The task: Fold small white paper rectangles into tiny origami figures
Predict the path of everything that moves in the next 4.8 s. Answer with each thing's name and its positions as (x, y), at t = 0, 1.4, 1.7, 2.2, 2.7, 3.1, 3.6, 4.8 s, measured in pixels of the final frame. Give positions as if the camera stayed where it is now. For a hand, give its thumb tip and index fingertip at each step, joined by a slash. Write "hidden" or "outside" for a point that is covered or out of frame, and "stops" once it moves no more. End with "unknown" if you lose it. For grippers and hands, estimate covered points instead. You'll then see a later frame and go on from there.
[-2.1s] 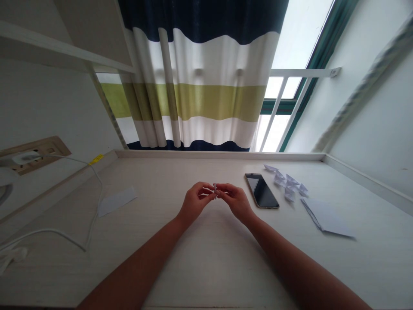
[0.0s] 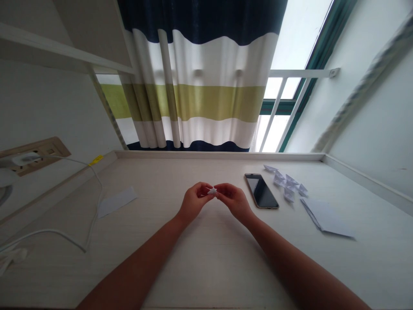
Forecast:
left hand: (217, 195)/(212, 190) (208, 185)/(208, 184) (206, 184)/(205, 184) (210, 186)/(206, 185) (214, 192)/(214, 190) (215, 191)/(214, 191) (215, 191)/(214, 191) (211, 188)/(211, 187)
right hand: (215, 195)/(214, 190) (219, 189)/(220, 188) (220, 187)/(224, 187) (221, 186)/(225, 186) (216, 193)/(216, 185) (215, 192)/(214, 190) (214, 192)/(215, 192) (213, 195)/(215, 192)

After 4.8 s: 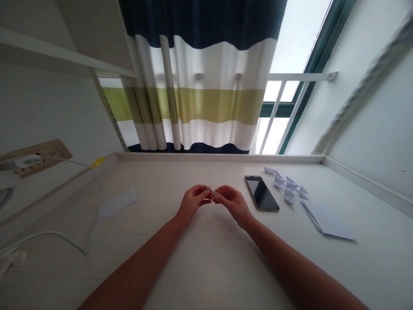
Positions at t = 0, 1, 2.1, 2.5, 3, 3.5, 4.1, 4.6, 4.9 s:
left hand: (211, 190)/(211, 189) (215, 194)/(215, 189) (216, 197)/(216, 190) (214, 200)/(216, 190) (211, 201)/(214, 192) (211, 200)/(213, 191) (214, 196)/(213, 189) stops
right hand: (214, 197)/(216, 194) (214, 197)/(215, 195) (217, 196)/(218, 196) (217, 195)/(219, 195) (217, 195)/(218, 196) (218, 193)/(219, 195) (220, 193)/(222, 194) stops

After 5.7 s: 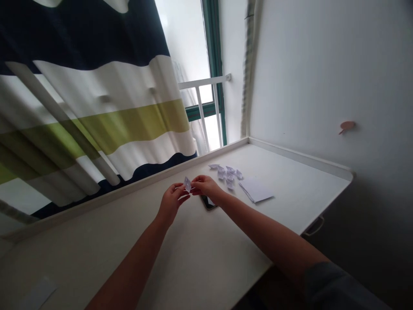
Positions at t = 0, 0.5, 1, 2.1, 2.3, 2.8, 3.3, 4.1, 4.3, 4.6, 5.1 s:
white origami paper boat: (188, 184) (212, 168) (213, 172) hidden hidden hidden (212, 176) stops
small white paper rectangle: (37, 294) (37, 294) (37, 294) (37, 294) (59, 292) (51, 291) (75, 240) (166, 207) (167, 212) (167, 217) (168, 212)
left hand: (187, 186)/(186, 185) (210, 170)/(211, 173) (210, 169)/(209, 173) (58, 285)/(56, 277) (45, 306)/(39, 302) outside (13, 269)/(24, 270) (154, 212)/(158, 209) (152, 215)/(156, 211) (150, 220)/(155, 216) (157, 216)/(155, 208)
right hand: (189, 184)/(192, 183) (215, 169)/(215, 169) (216, 166)/(215, 168) (81, 270)/(83, 269) (70, 280)/(71, 281) (77, 280)/(74, 283) (77, 249)/(85, 232) (166, 207)/(168, 204) (165, 210)/(167, 207) (169, 211)/(164, 210) (166, 214)/(166, 206)

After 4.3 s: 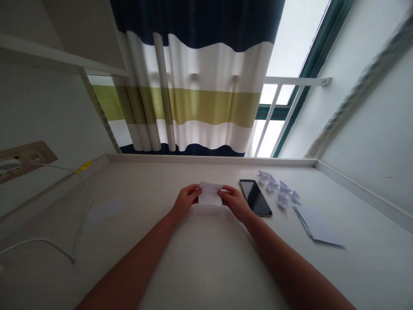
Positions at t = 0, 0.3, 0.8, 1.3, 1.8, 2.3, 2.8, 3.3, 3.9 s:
left hand: (204, 191)/(205, 188) (200, 194)/(205, 193) (207, 194)/(204, 186) (208, 194)/(208, 195) (210, 197)/(210, 199) (210, 196)/(211, 199) (207, 195)/(207, 199) (208, 196)/(207, 200) (210, 198)/(209, 204)
right hand: (217, 193)/(216, 191) (219, 195)/(214, 192) (214, 196)/(214, 189) (211, 199)/(212, 193) (214, 195)/(214, 195) (213, 197)/(214, 196) (213, 196)/(215, 197) (215, 195)/(216, 196) (218, 192)/(219, 193)

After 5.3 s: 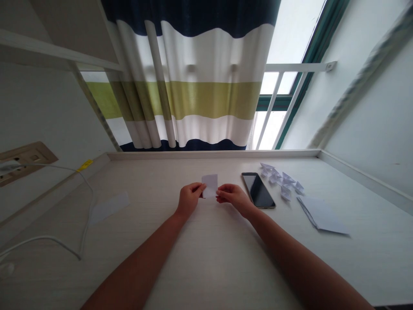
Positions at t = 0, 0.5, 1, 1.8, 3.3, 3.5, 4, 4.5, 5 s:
small white paper rectangle: (210, 186) (213, 188) (215, 191) (214, 194) (215, 196) (215, 196) (215, 196) (216, 195) (218, 192)
left hand: (207, 186)/(207, 189) (210, 187)/(209, 191) (211, 188)/(212, 183) (211, 192)/(212, 191) (215, 191)/(214, 192) stops
right hand: (214, 192)/(217, 192) (217, 188)/(218, 187) (220, 188)/(221, 185) (216, 192)/(217, 188) (216, 190)/(217, 191) (216, 190)/(216, 190) (217, 189)/(217, 191) (218, 188)/(220, 189) (219, 186)/(221, 188)

